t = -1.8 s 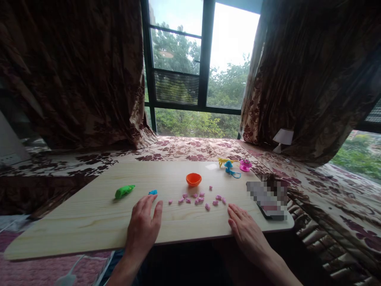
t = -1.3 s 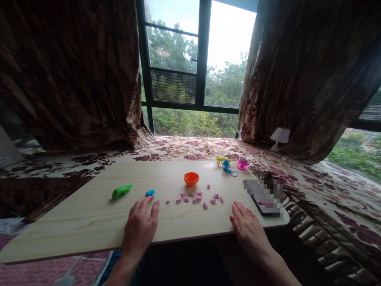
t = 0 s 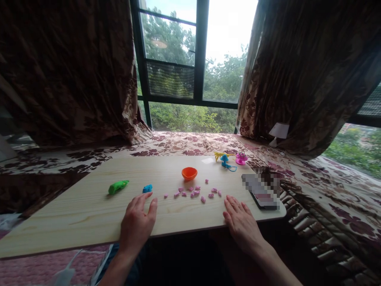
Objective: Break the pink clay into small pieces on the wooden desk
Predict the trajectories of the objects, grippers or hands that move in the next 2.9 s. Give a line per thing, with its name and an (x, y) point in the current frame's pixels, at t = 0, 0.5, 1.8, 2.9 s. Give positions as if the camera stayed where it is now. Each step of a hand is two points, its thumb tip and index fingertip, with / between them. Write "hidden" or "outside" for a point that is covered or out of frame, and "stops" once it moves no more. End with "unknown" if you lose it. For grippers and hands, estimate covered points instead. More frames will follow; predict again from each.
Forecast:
right hand: (228, 216)/(226, 202) (233, 211)/(229, 200) (226, 193)/(222, 190) (227, 208)/(223, 198)

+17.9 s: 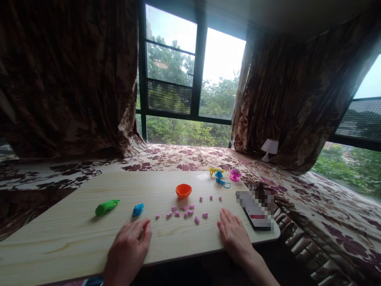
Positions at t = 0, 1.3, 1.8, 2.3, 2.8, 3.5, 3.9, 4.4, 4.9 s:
small pink clay piece: (205, 215) (205, 215) (205, 215) (205, 216) (221, 210) stops
right hand: (219, 228)/(219, 215) (230, 224)/(226, 211) (218, 206)/(215, 205) (210, 212)/(206, 210) (222, 225)/(220, 228) (227, 243)/(226, 225) (225, 239)/(225, 223) (224, 244)/(225, 225) (226, 248)/(228, 226)

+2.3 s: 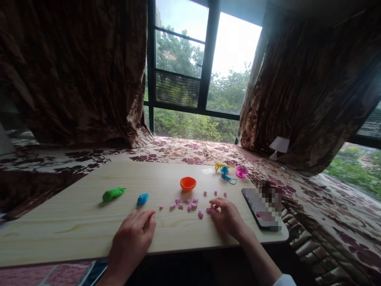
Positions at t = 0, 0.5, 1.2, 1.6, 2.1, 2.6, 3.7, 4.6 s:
small pink clay piece: (209, 210) (226, 206) stops
left hand: (156, 218)/(156, 213) (156, 218)/(156, 214) (156, 220)/(157, 215) (157, 219)/(157, 215) (156, 219)/(157, 214) (157, 219)/(157, 214) (161, 227)/(162, 211) (170, 224)/(165, 209)
right hand: (215, 207)/(210, 204) (227, 221)/(224, 223) (231, 239)/(230, 221) (230, 236)/(229, 219) (228, 241)/(230, 222) (230, 244)/(233, 222) (227, 242)/(230, 222) (220, 242)/(223, 221)

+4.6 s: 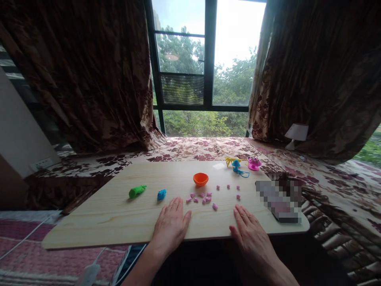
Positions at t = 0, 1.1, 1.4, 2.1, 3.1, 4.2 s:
left hand: (187, 216)/(182, 202) (180, 218)/(175, 204) (188, 216)/(182, 202) (178, 220)/(172, 205) (178, 223)/(171, 206) (183, 223)/(175, 206)
right hand: (235, 232)/(237, 213) (239, 239)/(244, 216) (230, 237)/(234, 214) (237, 234)/(243, 213) (238, 246)/(243, 218) (230, 248)/(237, 220)

